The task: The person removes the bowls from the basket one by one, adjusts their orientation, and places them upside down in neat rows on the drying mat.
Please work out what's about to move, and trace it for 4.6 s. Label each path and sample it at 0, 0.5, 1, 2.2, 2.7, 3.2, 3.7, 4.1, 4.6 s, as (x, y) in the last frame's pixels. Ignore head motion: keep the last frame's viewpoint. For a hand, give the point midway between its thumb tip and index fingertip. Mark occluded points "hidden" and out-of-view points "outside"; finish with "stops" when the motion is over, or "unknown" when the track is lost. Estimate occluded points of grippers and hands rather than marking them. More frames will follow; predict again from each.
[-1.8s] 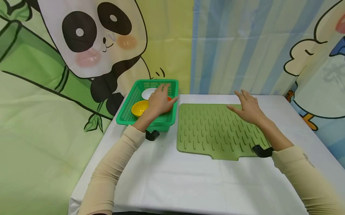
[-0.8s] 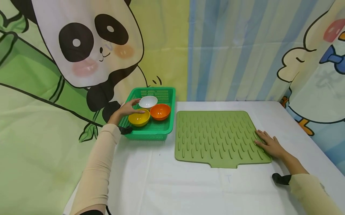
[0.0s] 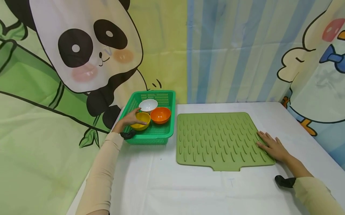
yellow bowl: (140, 121) (140, 122) (140, 122) (139, 121) (140, 122) (139, 122) (139, 122) (139, 117) (145, 100)
left hand: (142, 115) (142, 118) (142, 119) (143, 119) (143, 122) (143, 122) (143, 122) (142, 116) (143, 97)

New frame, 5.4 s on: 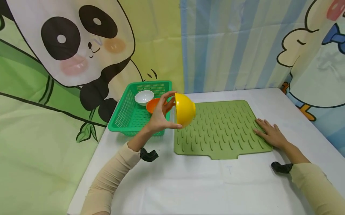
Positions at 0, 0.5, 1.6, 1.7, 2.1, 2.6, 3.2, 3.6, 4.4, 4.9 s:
yellow bowl: (184, 110) hidden (196, 118) (196, 118) (196, 115) (197, 112) (200, 118) (201, 123) (202, 112) (201, 106)

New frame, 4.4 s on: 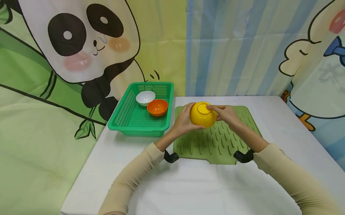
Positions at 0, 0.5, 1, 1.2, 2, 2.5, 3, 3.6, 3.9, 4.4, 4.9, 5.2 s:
yellow bowl: (203, 115) (202, 109) (197, 114) stops
left hand: (199, 115) (198, 109) (194, 114) (194, 116) (194, 116) (191, 114) (189, 110) (146, 78) (143, 86) (143, 94) (143, 96) (145, 96)
right hand: (208, 107) (205, 102) (201, 108) stops

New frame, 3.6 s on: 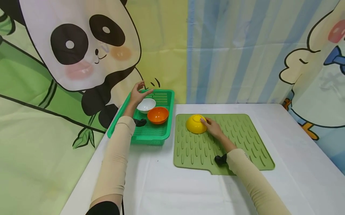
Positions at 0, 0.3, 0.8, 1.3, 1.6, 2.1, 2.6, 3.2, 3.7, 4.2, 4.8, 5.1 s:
left hand: (146, 86) (144, 93) (143, 101) (143, 103) (145, 103) (146, 104) (147, 106) (148, 108) (147, 108) (147, 108) (145, 105) (146, 101)

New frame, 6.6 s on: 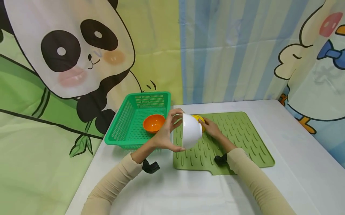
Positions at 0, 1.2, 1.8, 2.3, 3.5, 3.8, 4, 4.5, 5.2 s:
white bowl: (191, 131) (195, 130) (195, 131) (193, 131) (193, 137) (197, 139) (198, 140) (207, 135) (227, 116)
left hand: (182, 129) (186, 129) (184, 129) (182, 128) (188, 130) (193, 137) (196, 140) (206, 134) (225, 116)
right hand: (200, 119) (199, 124) (191, 138) (192, 137) (203, 135) (206, 136) (207, 137) (215, 129) (231, 110)

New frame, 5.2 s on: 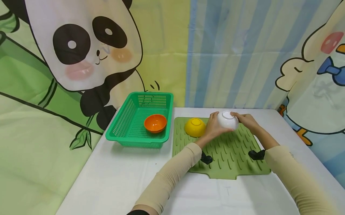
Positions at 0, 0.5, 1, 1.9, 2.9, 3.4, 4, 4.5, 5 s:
white bowl: (227, 121) (227, 127) (227, 129) stops
left hand: (226, 120) (224, 126) (225, 129) (226, 128) (153, 98) (151, 114) (154, 121) stops
right hand: (232, 116) (232, 121) (233, 125) stops

